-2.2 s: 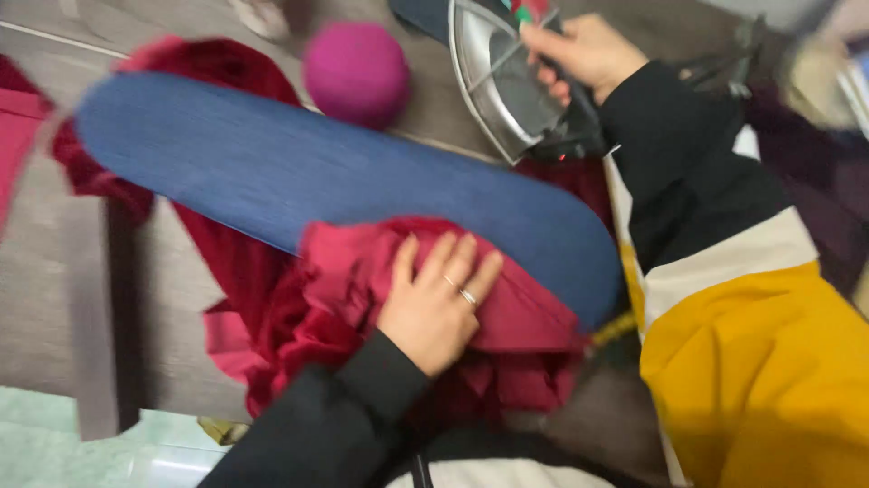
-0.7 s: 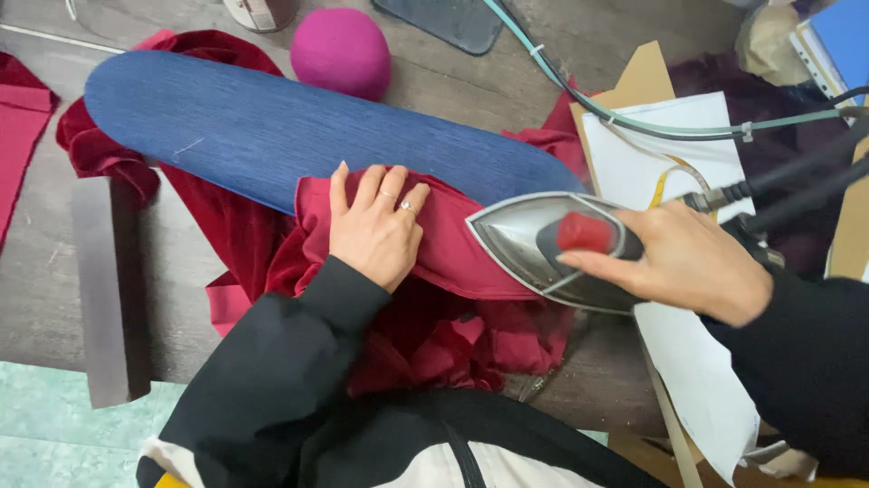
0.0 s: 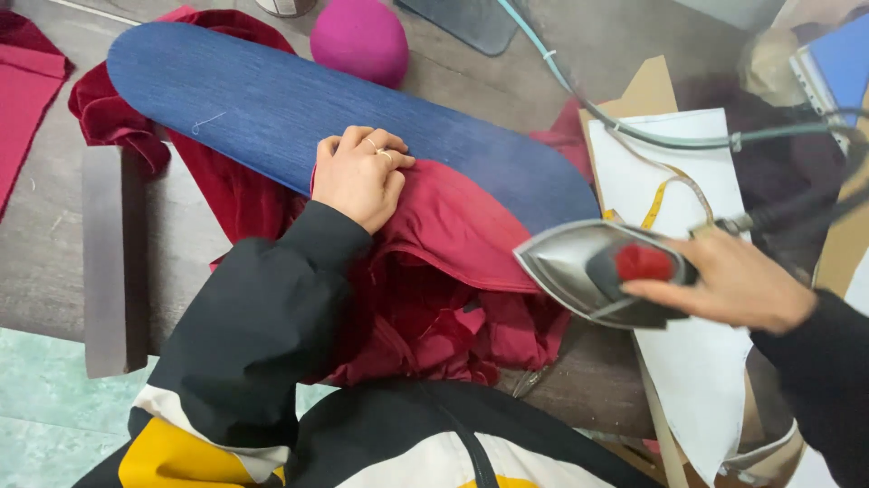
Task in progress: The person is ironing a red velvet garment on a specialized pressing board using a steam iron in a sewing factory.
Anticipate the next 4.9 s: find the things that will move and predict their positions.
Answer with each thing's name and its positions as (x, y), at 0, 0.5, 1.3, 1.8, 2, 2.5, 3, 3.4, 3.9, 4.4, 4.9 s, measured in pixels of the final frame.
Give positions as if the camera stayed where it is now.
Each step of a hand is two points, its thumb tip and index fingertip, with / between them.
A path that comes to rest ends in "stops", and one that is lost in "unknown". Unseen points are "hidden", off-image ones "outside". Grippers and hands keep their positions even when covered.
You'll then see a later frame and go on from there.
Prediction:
steam iron: (611, 274) (660, 230) (458, 34) (468, 48) stops
red velvet garment: (407, 271) (417, 263) (385, 226) (409, 253) (420, 263) (411, 301) (427, 301) (473, 296) (465, 286) (471, 285) (477, 281)
left hand: (394, 169)/(410, 168) (394, 169)/(415, 165) (413, 159)/(409, 150) (414, 173)/(407, 145) (422, 191)/(416, 174) (388, 256)/(384, 237) (404, 243)/(411, 238) (485, 220)/(477, 213) (480, 216)/(481, 191) (479, 210)/(474, 197) (455, 208)/(451, 186)
right hand: (627, 291)/(635, 267) (678, 202)/(704, 223) outside/(466, 5) (467, 86)/(462, 65) (467, 195)/(460, 157) (513, 264)/(514, 280) (545, 275)/(540, 268) (586, 274)/(587, 273) (579, 258)/(587, 256) stops

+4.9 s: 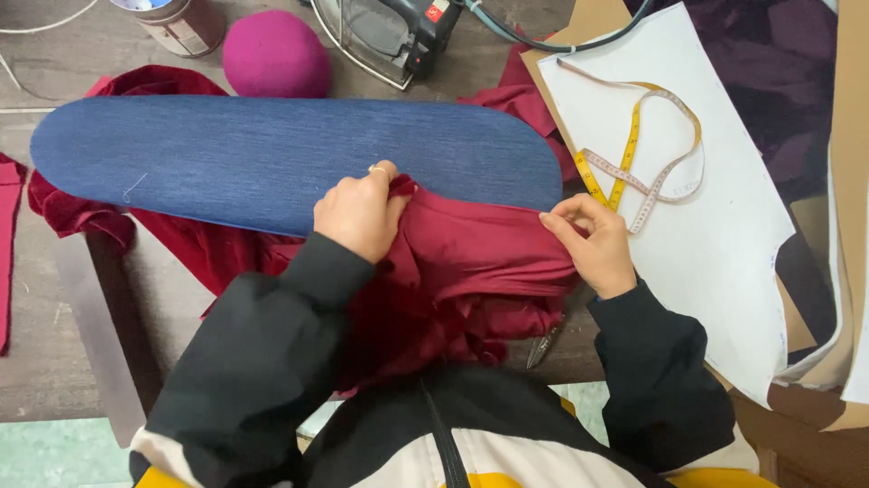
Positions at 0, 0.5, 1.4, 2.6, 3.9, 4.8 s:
steam iron: (387, 33) (387, 33) (387, 33) (387, 33) (387, 33) (518, 59)
red velvet garment: (441, 271) (442, 277) (426, 283) (428, 281) (406, 257) (395, 276)
left hand: (397, 204)/(388, 183) (442, 201)/(431, 204) (435, 237)/(434, 228) (445, 251)/(439, 208) (431, 260)/(431, 196) (424, 258)/(425, 206)
right hand: (541, 217)/(549, 215) (545, 206)/(561, 206) (488, 216)/(463, 214) (468, 236)/(449, 219) (452, 12)/outside (493, 8)/(532, 43)

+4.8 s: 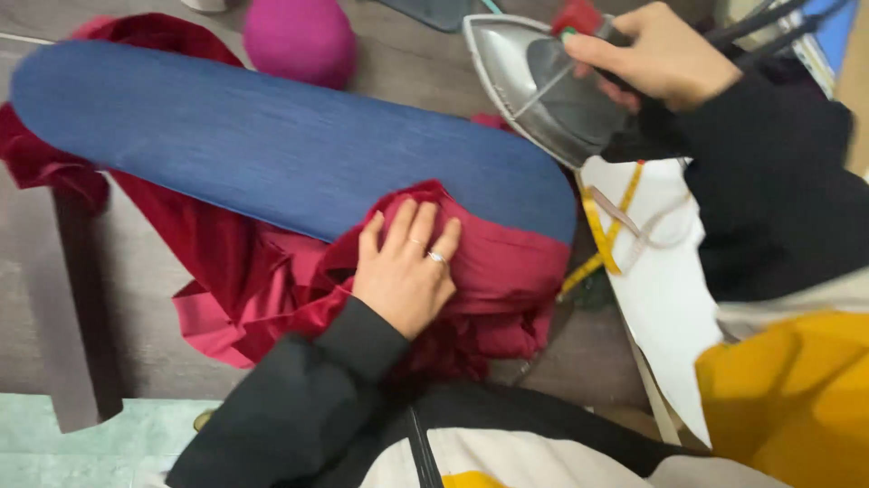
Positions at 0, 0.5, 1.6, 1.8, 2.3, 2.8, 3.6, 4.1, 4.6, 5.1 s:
steam iron: (563, 88) (640, 276) (544, 228) (534, 220) (530, 217) (540, 234) (642, 264) (520, 56) outside (402, 50)
red velvet garment: (414, 285) (432, 294) (399, 306) (402, 304) (402, 300) (399, 304) (398, 300) (369, 261) (298, 253) (377, 301)
left hand: (445, 271)/(457, 220) (444, 266)/(457, 221) (416, 239)/(417, 191) (404, 242)/(416, 186) (406, 241)/(423, 181) (401, 243)/(418, 179) (399, 241)/(414, 181) stops
right hand: (564, 38)/(594, 80) (675, 278)/(683, 290) (541, 254)/(621, 236) (529, 241)/(597, 223) (522, 236)/(620, 222) (526, 253)/(625, 234) (650, 265)/(671, 268) outside/(552, 33) outside (441, 230)/(418, 173)

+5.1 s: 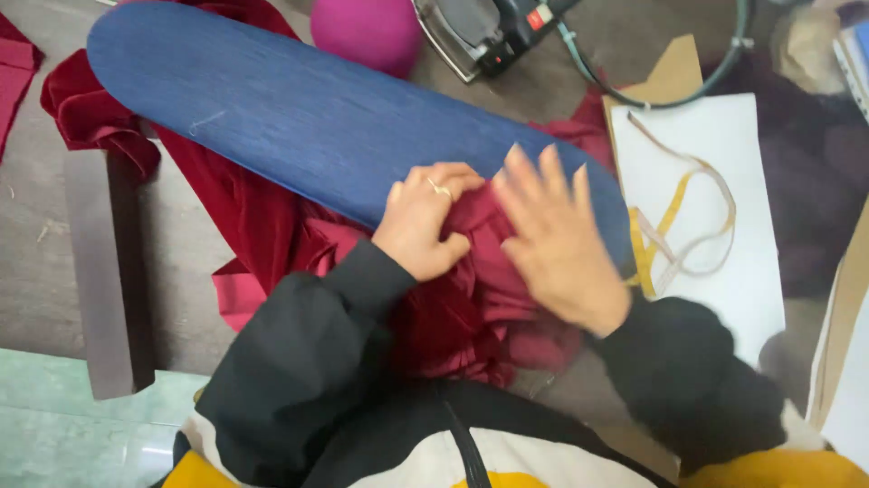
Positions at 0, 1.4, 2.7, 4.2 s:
red velvet garment: (434, 298) (451, 341) (368, 328) (339, 382)
left hand: (459, 243)/(481, 187) (386, 317)/(377, 280) (214, 298)/(195, 300) (282, 315)/(348, 277)
right hand: (509, 234)/(497, 175) (596, 318)/(591, 337) (485, 312)/(484, 323) (378, 323)/(359, 288)

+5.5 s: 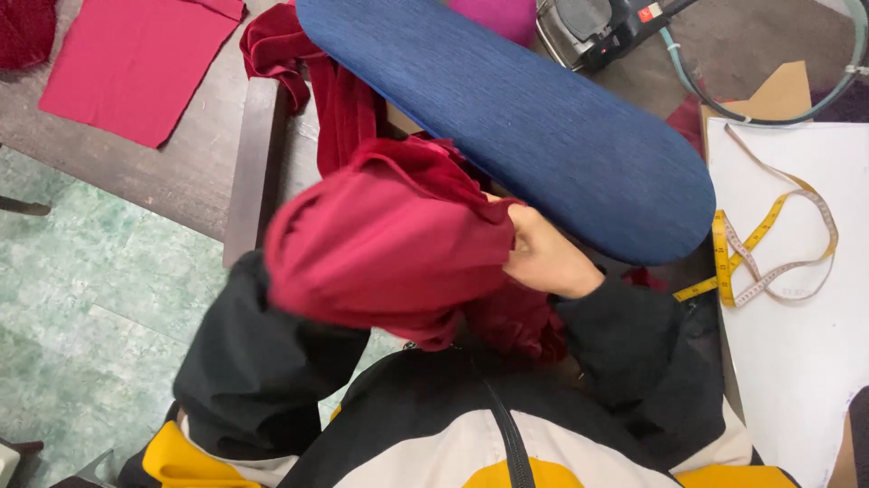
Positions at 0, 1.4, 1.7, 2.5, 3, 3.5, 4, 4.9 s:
red velvet garment: (401, 244) (300, 250) (400, 209) (544, 249) (552, 257) (563, 255) (544, 215) (573, 273)
right hand: (480, 254)/(458, 225) (446, 423)/(461, 401) (709, 381)/(727, 342) (728, 258)/(728, 253) (720, 282)/(722, 266) (710, 284)/(711, 262) (527, 354)/(514, 343) (720, 324)/(716, 317)

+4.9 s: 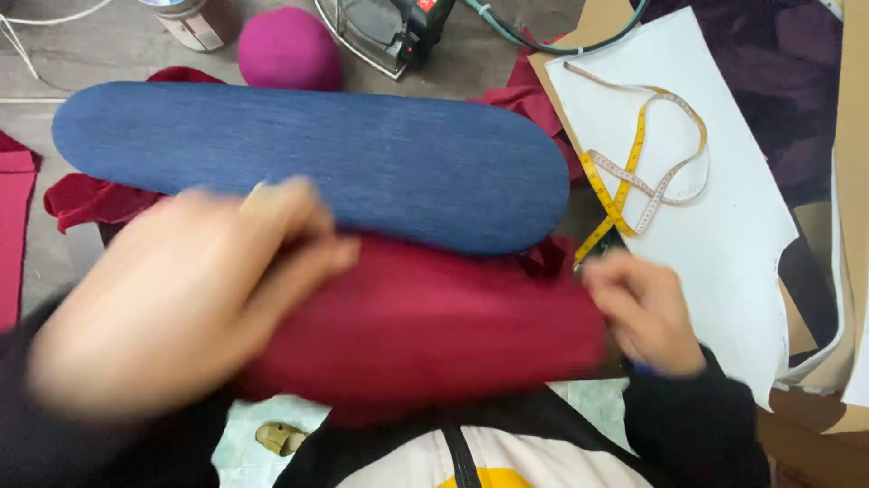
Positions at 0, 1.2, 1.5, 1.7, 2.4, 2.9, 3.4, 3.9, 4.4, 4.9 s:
red velvet garment: (414, 325) (395, 231) (395, 232) (387, 227) (426, 260) (426, 257) (433, 258) (393, 234) (381, 235) (384, 230)
left hand: (349, 259)/(317, 252) (492, 257)/(512, 228) (496, 246)/(497, 216) (490, 217)/(475, 208) (475, 199)/(466, 193) (477, 211)/(470, 207) (467, 183)/(473, 146) (486, 229)/(503, 197) (464, 236)/(481, 202) (485, 246)/(504, 196)
right hand: (591, 292)/(584, 286) (547, 199)/(554, 199) (554, 194)/(556, 204) (548, 194)/(554, 203) (555, 199)/(554, 198) (555, 209)/(552, 212) (541, 189)/(549, 194) (542, 179)/(543, 175) (501, 213)/(486, 191) (547, 196)/(532, 172)

